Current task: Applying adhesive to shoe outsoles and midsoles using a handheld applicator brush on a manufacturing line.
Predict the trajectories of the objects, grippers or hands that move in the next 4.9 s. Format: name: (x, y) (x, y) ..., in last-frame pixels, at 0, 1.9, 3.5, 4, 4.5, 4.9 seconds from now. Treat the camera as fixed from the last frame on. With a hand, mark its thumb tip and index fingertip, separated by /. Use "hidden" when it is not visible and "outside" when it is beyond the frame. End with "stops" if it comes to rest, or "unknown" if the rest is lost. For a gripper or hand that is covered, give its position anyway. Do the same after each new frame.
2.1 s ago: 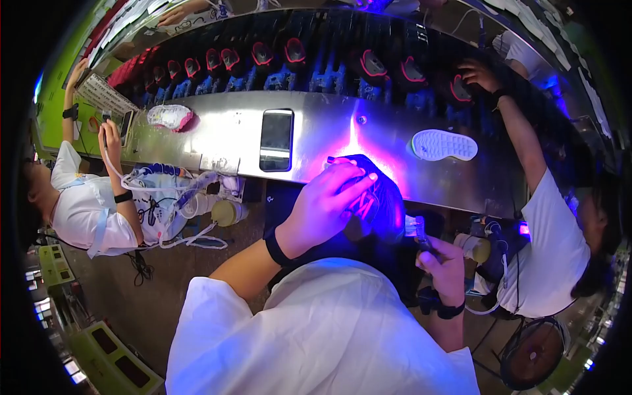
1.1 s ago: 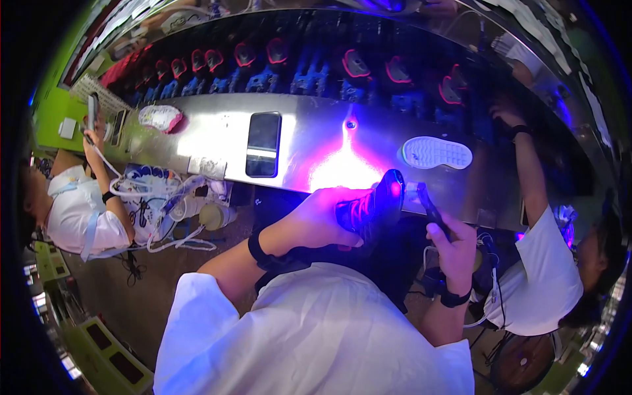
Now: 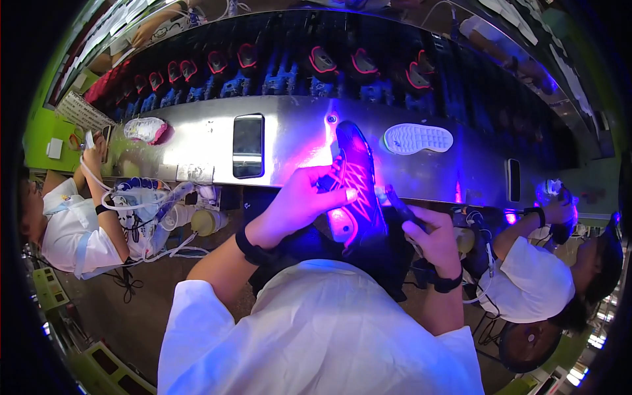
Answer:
adhesive applicator brush: (403, 209) (406, 190) (440, 191) (425, 189) (429, 216) (430, 216)
black shoe with pink laces: (355, 188) (355, 171) (259, 54) stops
black shoe with pink laces: (363, 60) (363, 60) (392, 123) (406, 228) (408, 205) (410, 188)
left hand: (353, 197)/(355, 180) (348, 158)/(363, 152) (378, 156)/(366, 123) (366, 223)/(390, 218) (366, 209)/(391, 207) (367, 192)/(395, 178)
right hand: (404, 221)/(402, 203) (406, 212)/(411, 192) (437, 206)/(438, 195) (427, 207)/(431, 186) (429, 231)/(426, 214) (431, 232)/(429, 218)

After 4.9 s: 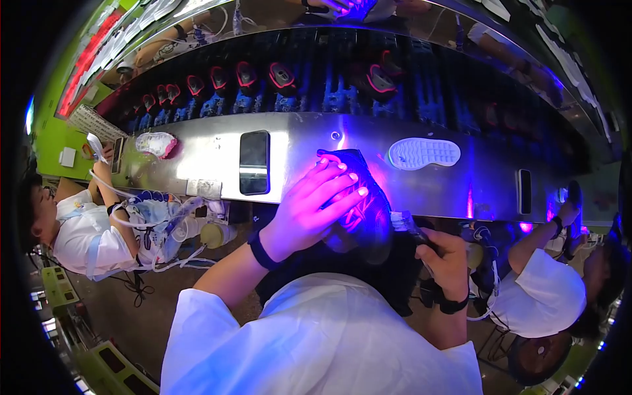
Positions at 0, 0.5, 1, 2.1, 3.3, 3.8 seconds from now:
adhesive applicator brush: (415, 231) (406, 240) (407, 230) (406, 229) (426, 224) (415, 214)
black shoe with pink laces: (359, 205) (339, 210) (330, 216) (345, 221) (350, 219) (335, 220)
left hand: (341, 207)/(364, 192) (323, 212)/(338, 182) (314, 228)/(330, 195) (352, 237)/(359, 218) (344, 195)/(360, 205) (324, 198)/(350, 210)
right hand: (414, 249)/(414, 233) (400, 261)/(401, 243) (411, 250)/(412, 227) (406, 246)/(409, 228) (432, 241)/(434, 219) (423, 230)/(420, 206)

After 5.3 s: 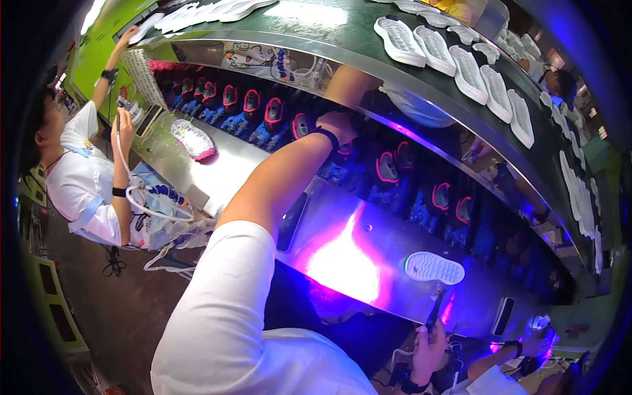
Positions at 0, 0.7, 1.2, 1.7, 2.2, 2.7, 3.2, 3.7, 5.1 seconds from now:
adhesive applicator brush: (433, 311) (433, 306) (440, 318) (440, 312) (447, 327) (441, 323) (433, 337) (427, 343) (435, 333)
black shoe with pink laces: (404, 155) (404, 155) (414, 165) (425, 256) (443, 327) (432, 386) (443, 354) (432, 351) (402, 340)
left hand: (353, 136)/(344, 128) (383, 177)/(385, 152) (407, 179)/(406, 143) (372, 273)/(401, 259) (396, 316)/(408, 279) (384, 348)/(409, 352) (389, 336)/(412, 341) (382, 324)/(409, 326) (366, 338)/(387, 310)
right hand: (422, 329)/(436, 316) (421, 323)/(429, 312) (429, 333)/(438, 322) (429, 327)/(437, 315) (437, 342)/(446, 329) (436, 340)/(447, 324) (428, 349)/(433, 336) (422, 357)/(426, 343) (425, 348)/(435, 333)

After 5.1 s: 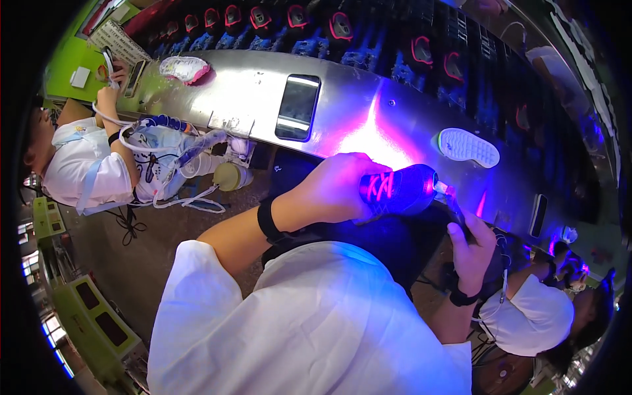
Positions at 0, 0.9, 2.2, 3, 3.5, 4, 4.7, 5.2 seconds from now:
adhesive applicator brush: (454, 207) (435, 226) (466, 213) (460, 203) (459, 201) (469, 212) (448, 198) (477, 198)
black shoe with pink laces: (397, 190) (422, 205) (414, 188) (397, 183) (401, 193) (421, 196) (415, 157) (340, 18)
left hand: (370, 211)/(389, 174) (411, 214)/(412, 204) (397, 159)/(407, 175) (375, 161)/(395, 173) (376, 173)/(402, 195) (397, 180)/(425, 211) (405, 180)/(412, 132) (351, 15)/(340, 13)
right hand: (446, 228)/(454, 207) (430, 243)/(434, 227) (465, 229)/(474, 207) (462, 220)/(470, 198) (458, 219)/(469, 195) (464, 223)/(473, 203) (442, 213)/(453, 193) (468, 215)/(473, 200)

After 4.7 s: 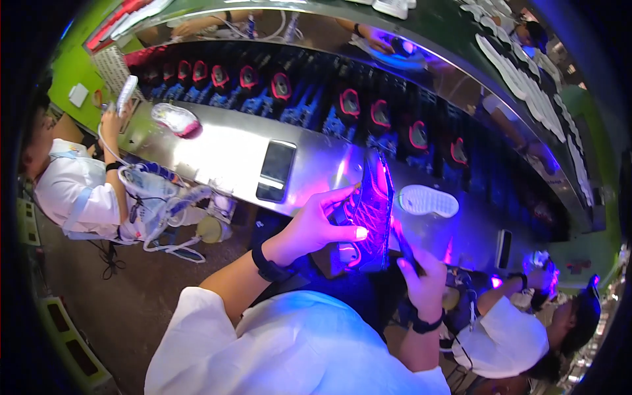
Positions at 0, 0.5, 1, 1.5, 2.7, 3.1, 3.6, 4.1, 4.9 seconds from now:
adhesive applicator brush: (406, 248) (436, 246) (433, 247) (454, 254) (436, 267) (436, 279) (430, 281) (435, 266) (424, 266)
black shoe with pink laces: (369, 215) (318, 88) stops
black shoe with pink laces: (380, 112) (380, 112) (387, 119) (402, 155) (409, 255) (409, 249) (394, 251) (396, 252) (393, 258)
left hand: (365, 234)/(371, 195) (326, 87)/(317, 84) (391, 98)/(388, 95) (385, 170)/(381, 143) (386, 257)/(412, 257) (386, 252)/(414, 242) (367, 256)/(391, 231) (374, 279)/(391, 246) (391, 268)/(393, 259)
right hand: (401, 261)/(410, 243) (429, 261)/(433, 248) (426, 260)/(431, 247) (447, 268)/(452, 252) (435, 285)/(435, 265) (433, 293)/(432, 274) (426, 297)/(429, 279) (428, 279)/(430, 261) (418, 282)/(421, 263)

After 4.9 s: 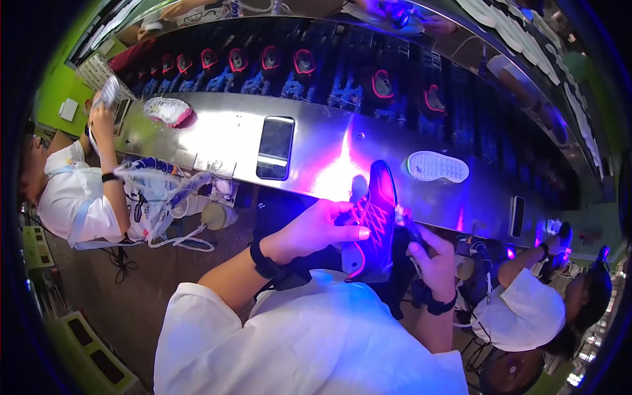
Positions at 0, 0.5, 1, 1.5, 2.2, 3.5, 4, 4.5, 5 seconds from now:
adhesive applicator brush: (414, 230) (418, 239) (436, 251) (432, 237) (435, 227) (430, 241) (420, 227) (459, 210) (466, 207)
black shoe with pink laces: (371, 222) (382, 217) (388, 201) (367, 217) (375, 215) (385, 221) (371, 130) (384, 125) (424, 205)
left hand: (367, 235)/(373, 223) (378, 220)/(381, 213) (387, 200)/(382, 196) (352, 195)/(363, 209) (355, 207)/(380, 221) (360, 212)/(389, 227) (375, 119)/(374, 103) (374, 110)/(373, 98) (410, 218)/(411, 169)
right hand: (408, 248)/(411, 227) (416, 254)/(414, 232) (432, 263)/(437, 243) (433, 251)/(435, 228) (435, 239)/(436, 216) (421, 248)/(426, 228) (419, 239)/(423, 218) (453, 222)/(458, 204) (461, 225)/(471, 198)

